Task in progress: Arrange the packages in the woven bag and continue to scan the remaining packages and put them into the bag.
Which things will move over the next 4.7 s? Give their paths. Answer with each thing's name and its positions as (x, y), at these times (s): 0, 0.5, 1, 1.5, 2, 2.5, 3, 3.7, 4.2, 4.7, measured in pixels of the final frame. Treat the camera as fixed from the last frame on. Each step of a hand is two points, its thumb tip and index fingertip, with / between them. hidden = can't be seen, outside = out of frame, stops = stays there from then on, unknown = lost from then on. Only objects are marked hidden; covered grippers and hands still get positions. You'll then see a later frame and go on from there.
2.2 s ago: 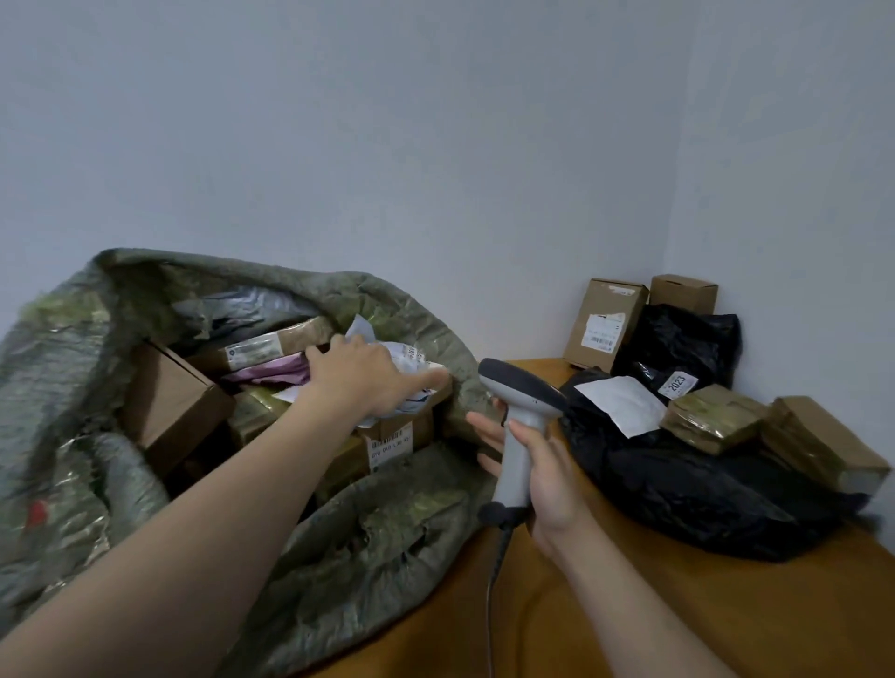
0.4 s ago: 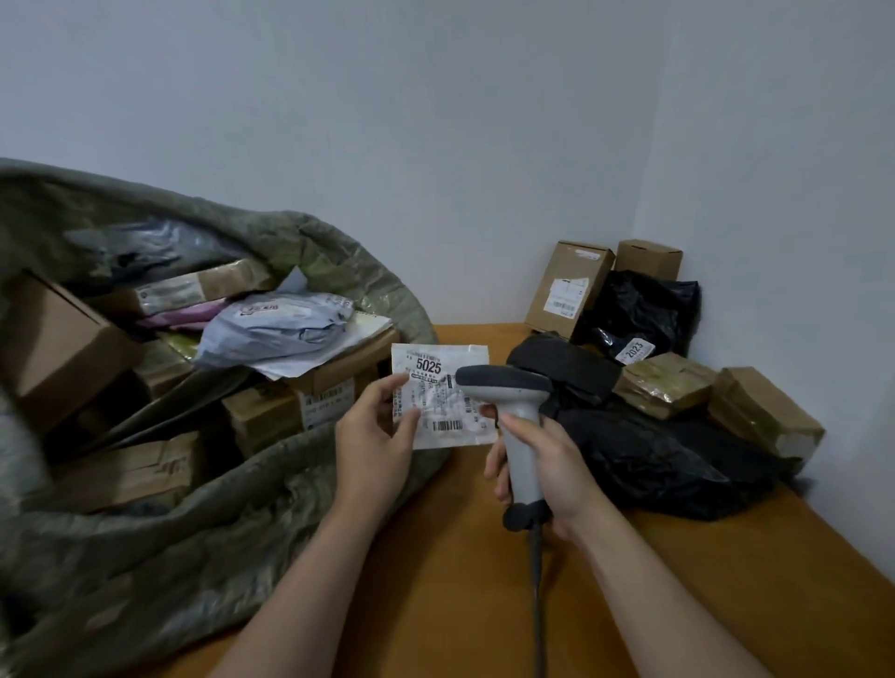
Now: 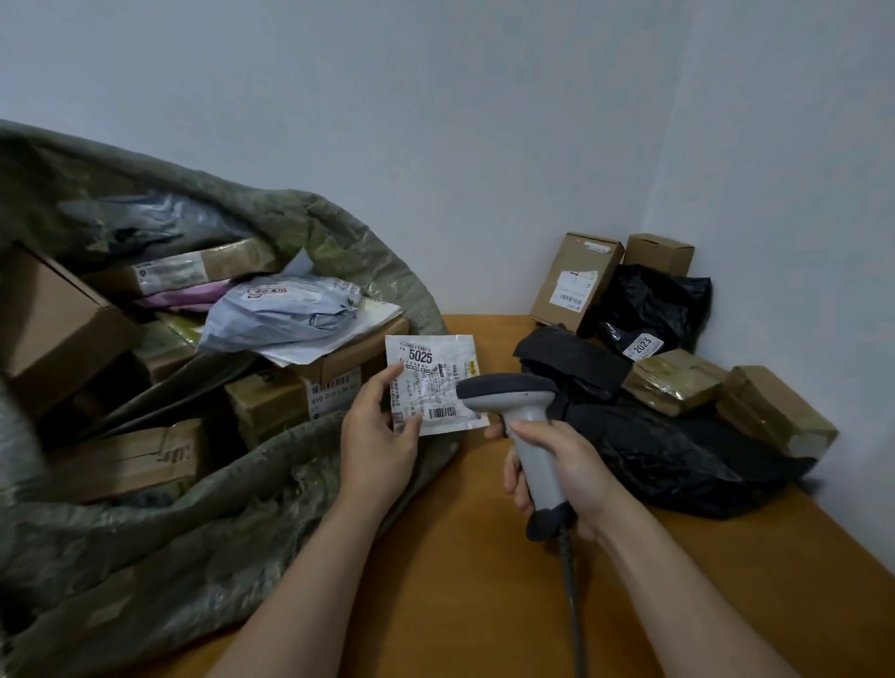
gray barcode scanner: (526, 426) (523, 433) (535, 401) (538, 399) (532, 397) (526, 395) (541, 395) (604, 383) (635, 399) (608, 383)
small white mailer labeled 5025: (434, 383) (435, 386) (457, 392) (456, 392) (438, 329) (293, 268) (338, 282) (313, 281) stops
small flat black mailer: (573, 359) (573, 359) (573, 359) (573, 359) (573, 359) (573, 359) (573, 359) (573, 359) (590, 350) (563, 341)
left hand: (417, 414)/(400, 362) (407, 414)/(390, 357) (425, 416)/(413, 376) (428, 417)/(416, 382) (430, 361)/(409, 313) (314, 284)/(266, 304) (342, 289)/(312, 277) (529, 362)/(511, 325) (549, 399)/(571, 375) (505, 362)/(502, 313)
right hand: (506, 423)/(487, 440) (504, 429)/(493, 450) (519, 398)/(498, 416) (524, 398)/(500, 413) (506, 395)/(477, 406) (494, 413)/(468, 418) (503, 405)/(487, 418) (563, 396)/(559, 407) (601, 408)/(607, 402) (575, 394)/(559, 391)

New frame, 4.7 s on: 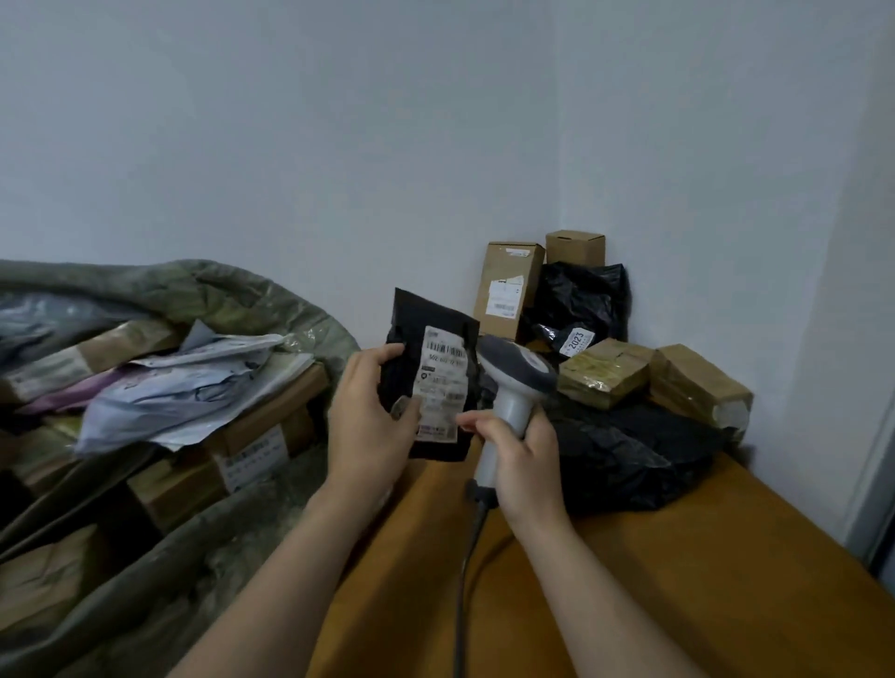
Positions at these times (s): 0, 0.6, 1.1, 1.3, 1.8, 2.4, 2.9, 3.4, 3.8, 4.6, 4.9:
gray barcode scanner: (512, 398) (453, 430) (450, 439) (451, 437) (447, 442) (442, 461) (437, 436) (288, 363) (215, 319) (168, 310) (205, 301)
small flat black mailer: (431, 375) (364, 453) (366, 452) (367, 451) (367, 450) (365, 452) (357, 420) (209, 374) (154, 361) (160, 346) (191, 353)
left hand: (414, 396)/(399, 348) (375, 483)/(361, 414) (365, 489)/(346, 417) (360, 487)/(343, 417) (354, 489)/(333, 420) (345, 487)/(318, 422) (338, 465)/(302, 395) (149, 370)/(121, 338) (76, 349)/(74, 358) (53, 339)/(125, 302) (81, 358)/(148, 333)
right hand: (478, 417)/(468, 415) (435, 466)/(406, 447) (436, 486)/(420, 460) (439, 484)/(421, 459) (436, 487)/(419, 464) (434, 504)/(421, 485) (425, 478)/(393, 440) (259, 411)/(264, 386) (197, 364)/(189, 362) (142, 341)/(157, 331) (176, 331)/(186, 324)

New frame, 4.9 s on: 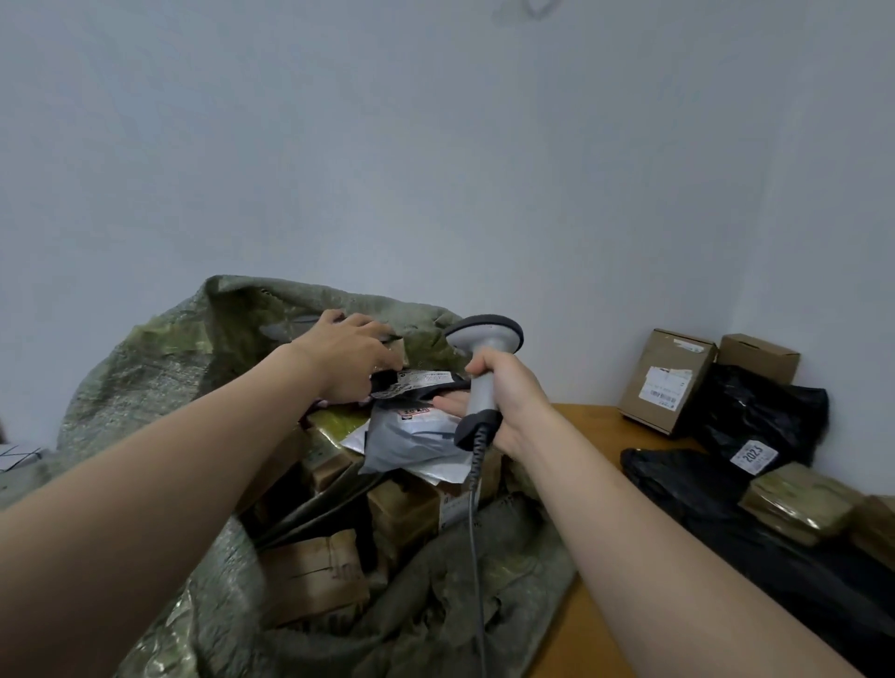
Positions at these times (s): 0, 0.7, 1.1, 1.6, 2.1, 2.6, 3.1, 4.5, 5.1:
gray barcode scanner: (485, 358) (859, 526) outside (886, 563) (834, 561) (807, 551) (757, 533) (747, 544) (703, 553)
yellow-taped small box labeled 010: (801, 502) (801, 502) (801, 502) (730, 486) (698, 492) (656, 493) (638, 498) (618, 525) (583, 511)
left hand: (365, 379)/(405, 365) (727, 502)/(707, 460) (800, 550)/(824, 490) (777, 557)/(780, 493) (760, 541)/(725, 473) (702, 526)/(648, 489) (619, 537)/(630, 527) (619, 558)/(592, 477) (574, 504)/(583, 487)
right hand: (462, 379)/(460, 372) (809, 540)/(816, 523) (865, 577)/(859, 549) (840, 568)/(843, 537) (791, 575)/(783, 551) (781, 579)/(761, 532) (723, 565)/(711, 523) (718, 578)/(699, 531) (688, 585)/(659, 548)

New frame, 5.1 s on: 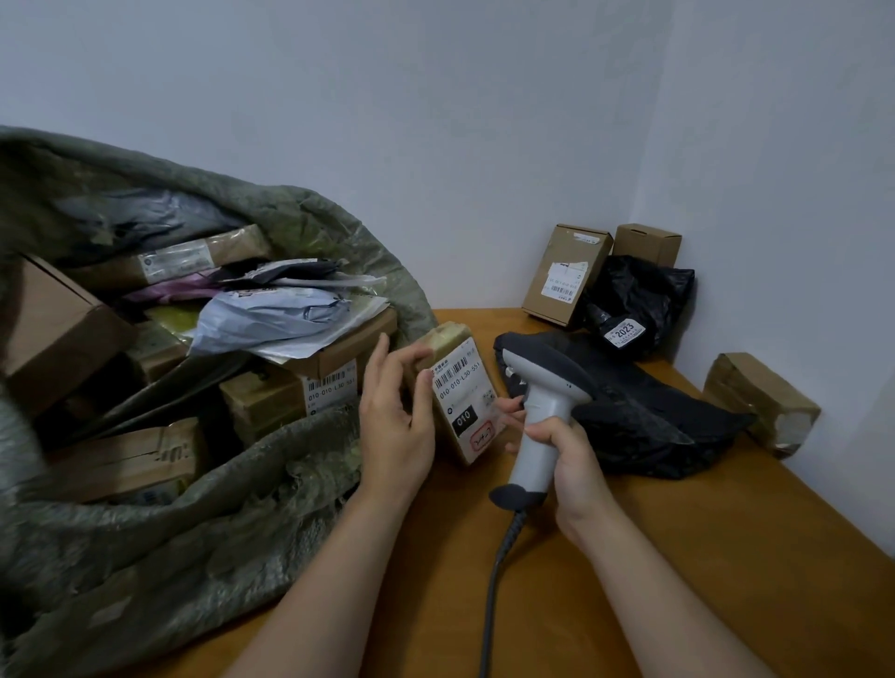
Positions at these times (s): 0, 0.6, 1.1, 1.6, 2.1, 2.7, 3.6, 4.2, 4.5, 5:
gray barcode scanner: (544, 403) (539, 403) (547, 402) (555, 401) (534, 402) (387, 413) (425, 435) (395, 429) (459, 431) (487, 432)
yellow-taped small box labeled 010: (460, 391) (450, 397) (454, 390) (450, 389) (416, 383) (251, 338) (290, 349) (292, 373) (333, 400) (333, 432)
left hand: (425, 371)/(432, 353) (487, 433)/(410, 325) (477, 420)/(413, 312) (473, 416)/(405, 312) (413, 345)/(366, 316) (230, 307)/(156, 254) (266, 351)/(227, 289) (257, 395)/(214, 326) (303, 426)/(276, 369) (301, 428)/(299, 411)
right hand: (527, 432)/(507, 405) (524, 445)/(499, 416) (537, 442)/(513, 422) (546, 440)/(518, 422) (506, 428)/(480, 405) (356, 428)/(332, 435) (395, 437)/(371, 444) (361, 434)/(341, 438) (426, 439)/(412, 441) (455, 447)/(433, 453)

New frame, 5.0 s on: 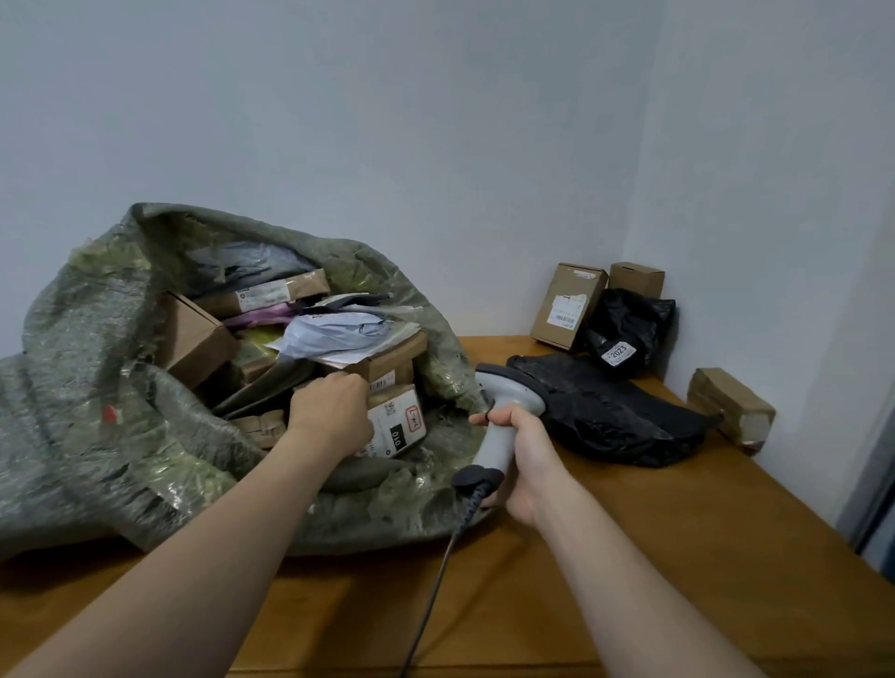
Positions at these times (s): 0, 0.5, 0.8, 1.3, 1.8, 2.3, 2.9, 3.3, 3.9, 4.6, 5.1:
gray barcode scanner: (505, 414) (642, 425) (669, 432) (682, 432) (661, 425) (667, 429) (679, 431) (677, 426) (653, 430) (620, 403) (589, 395)
large black plastic parcel: (606, 411) (606, 411) (606, 390) (576, 348) (575, 384) (618, 386) (635, 381) (607, 391) (575, 390) (526, 363) (501, 368)
left hand: (363, 417)/(361, 405) (549, 415)/(547, 387) (570, 453)/(593, 434) (545, 357)/(526, 331) (539, 389)/(525, 375) (587, 393)/(549, 395) (616, 414)/(598, 403) (564, 371)/(556, 407) (584, 407)/(551, 404) (487, 327)/(471, 372) (464, 327)/(455, 374)
right hand: (482, 424)/(466, 429) (615, 438)/(608, 428) (636, 439)/(635, 424) (650, 441)/(645, 424) (637, 440)/(630, 425) (638, 438)/(629, 421) (650, 439)/(639, 426) (644, 433)/(639, 425) (631, 441)/(613, 431) (598, 437)/(576, 410) (572, 429)/(557, 412)

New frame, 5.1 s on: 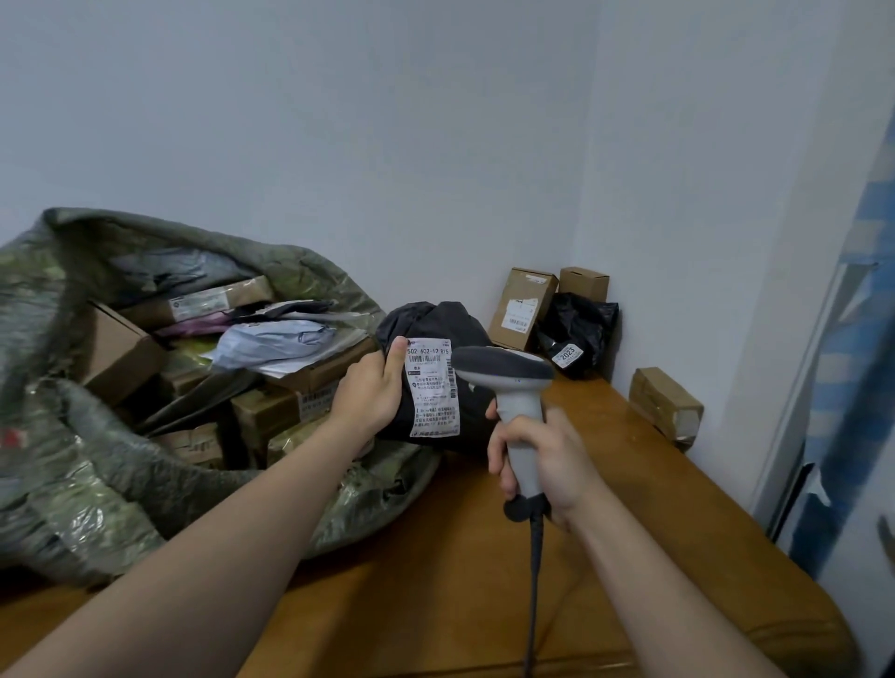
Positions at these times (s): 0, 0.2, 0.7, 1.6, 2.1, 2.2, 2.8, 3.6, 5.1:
gray barcode scanner: (516, 400) (514, 399) (525, 429) (447, 289) (366, 205) (348, 203) (251, 254) (385, 260) (552, 363)
large black plastic parcel: (435, 375) (435, 375) (430, 359) (372, 280) (296, 221) (279, 229) (228, 264) (322, 289) (330, 287)
green woven bag: (203, 398) (203, 398) (203, 398) (203, 398) (198, 399) (193, 392) (137, 355) (195, 391) (271, 354)
left hand: (401, 334)/(394, 382) (400, 335)/(395, 383) (408, 351)/(397, 348) (302, 270)/(304, 251) (139, 263)/(139, 239) (125, 246)/(139, 209) (100, 195)/(163, 137) (305, 265)/(273, 232) (482, 347)/(457, 317)
right hand: (498, 434)/(488, 417) (495, 432)/(484, 415) (503, 437)/(500, 435) (385, 308)/(410, 293) (322, 237)/(346, 208) (309, 241)/(328, 210) (259, 292)/(256, 261) (361, 288)/(371, 261) (520, 362)/(526, 361)

